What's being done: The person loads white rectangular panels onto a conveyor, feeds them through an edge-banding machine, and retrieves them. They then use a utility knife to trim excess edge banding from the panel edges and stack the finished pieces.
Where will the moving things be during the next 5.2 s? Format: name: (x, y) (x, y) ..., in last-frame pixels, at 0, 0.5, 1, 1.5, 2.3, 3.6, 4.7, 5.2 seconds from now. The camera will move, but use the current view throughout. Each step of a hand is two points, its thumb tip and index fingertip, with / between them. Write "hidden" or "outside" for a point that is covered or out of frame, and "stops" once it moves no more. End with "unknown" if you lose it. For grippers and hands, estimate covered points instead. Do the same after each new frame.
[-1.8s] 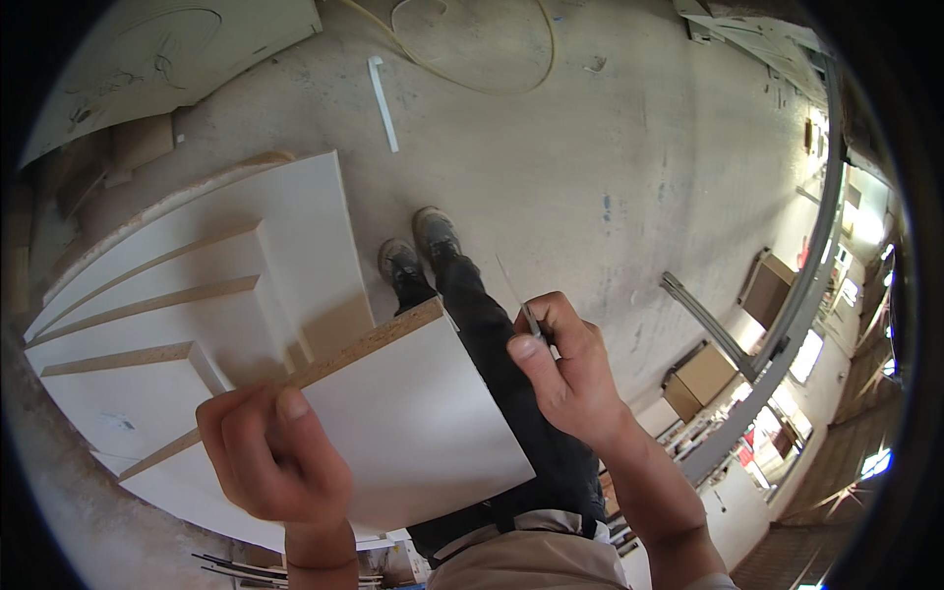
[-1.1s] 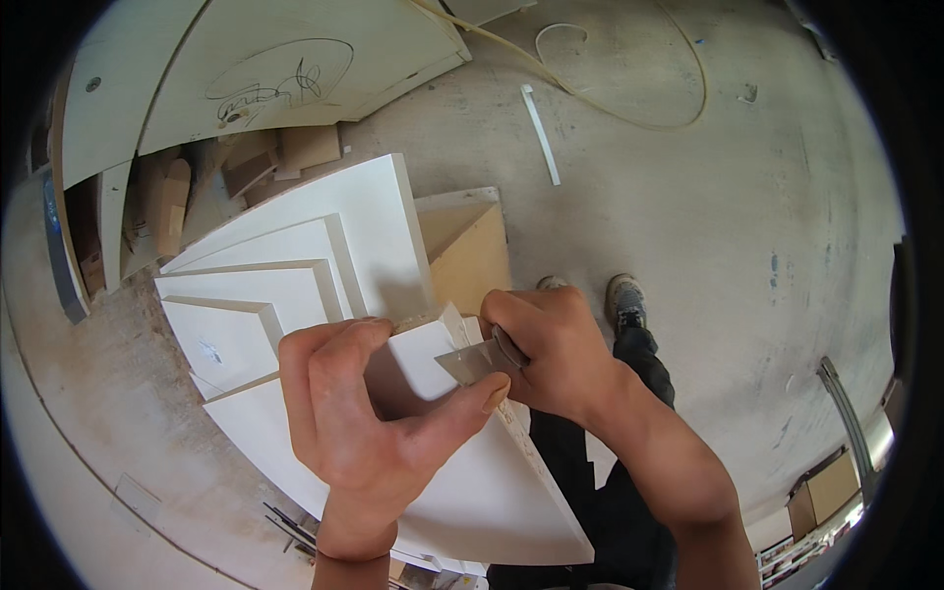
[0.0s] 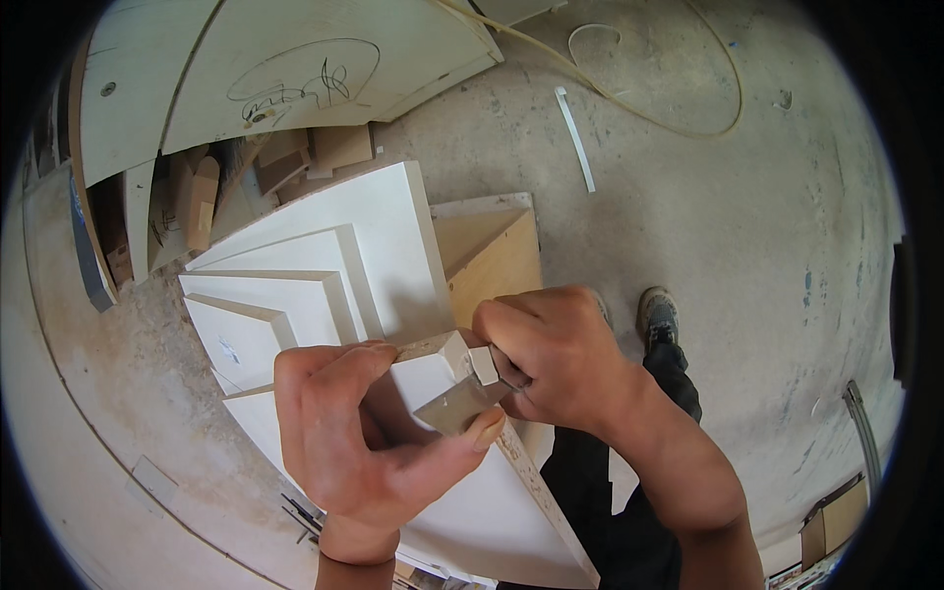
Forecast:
utility knife: (494, 382) (486, 372) (486, 373) (488, 375) (494, 382) (503, 400) (539, 450) (537, 442)
white rectangular panel: (440, 504) (429, 504) (430, 506) (438, 503) (426, 510) (423, 488) (493, 520) (498, 517)
left hand: (494, 398)/(385, 354) (479, 395)/(380, 357) (474, 397)/(378, 359) (468, 400)/(376, 363) (470, 398)/(380, 358) (427, 363)/(376, 360) (508, 454)/(446, 373) (541, 456)/(427, 380)
right hand: (490, 364)/(494, 347) (470, 354)/(484, 339) (438, 323)/(482, 331) (444, 319)/(494, 342) (468, 360)/(488, 340) (493, 423)/(529, 412) (543, 472)/(542, 435) (557, 474)/(534, 429)

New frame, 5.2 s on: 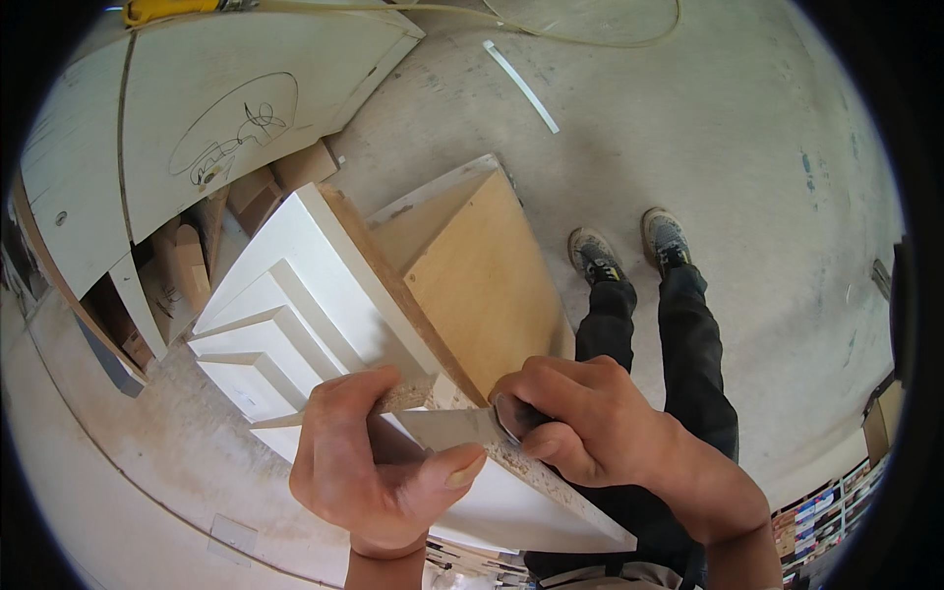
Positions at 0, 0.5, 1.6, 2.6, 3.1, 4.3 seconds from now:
utility knife: (506, 420) (495, 408) (479, 373) (497, 397) (487, 403) (797, 435)
white rectangular panel: (469, 506) (455, 502) (443, 499) (456, 499) (459, 500) (380, 502)
left hand: (491, 441)/(382, 382) (474, 427)/(370, 383) (437, 393)/(362, 377) (446, 438)/(375, 389) (467, 424)/(377, 388) (599, 416)/(565, 431)
right hand: (522, 455)/(511, 404) (482, 443)/(497, 389) (465, 420)/(488, 356) (506, 425)/(510, 379) (497, 432)/(497, 388) (738, 486)/(797, 398)

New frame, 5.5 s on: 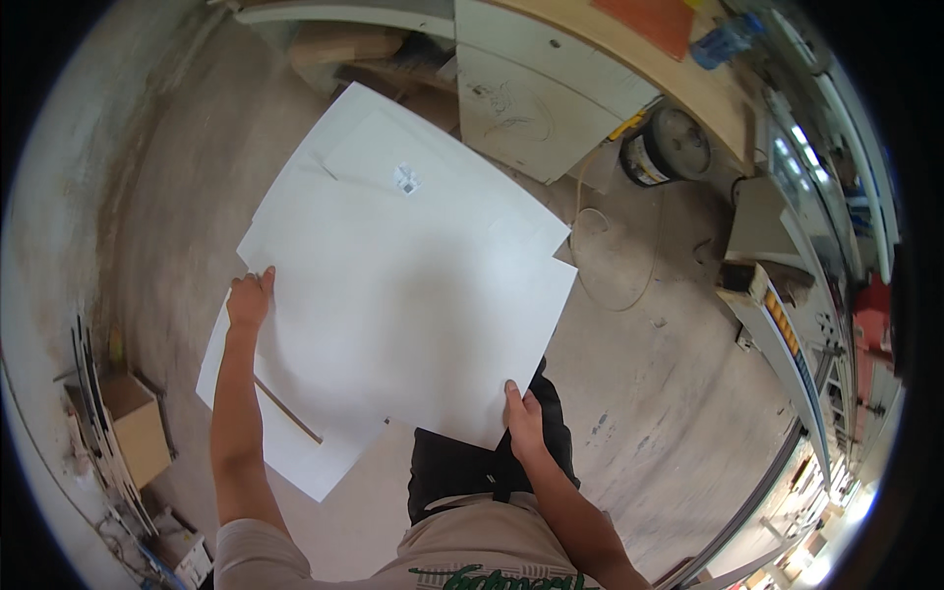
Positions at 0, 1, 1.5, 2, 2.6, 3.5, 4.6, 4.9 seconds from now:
white rectangular panel: (409, 307) (842, 427) outside (815, 478) (808, 362) (805, 336) (814, 345) (816, 349)
right hand: (510, 385)/(501, 386) (731, 461)/(718, 442) (786, 544)/(802, 507) (752, 542)/(771, 516) (764, 467)/(775, 440) (765, 424)/(757, 425) (776, 435)/(767, 430) (776, 439)/(769, 435)

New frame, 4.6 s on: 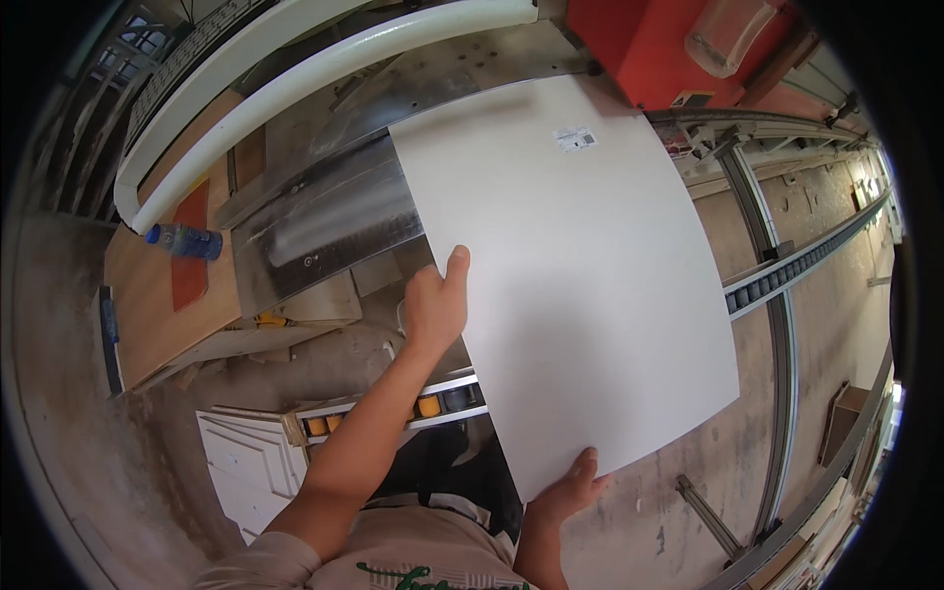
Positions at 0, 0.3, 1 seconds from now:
left hand: (466, 248)/(446, 295) (456, 237)/(463, 274) (458, 229)/(461, 271)
right hand: (594, 451)/(602, 434) (595, 457)/(606, 441) (572, 457)/(594, 445)

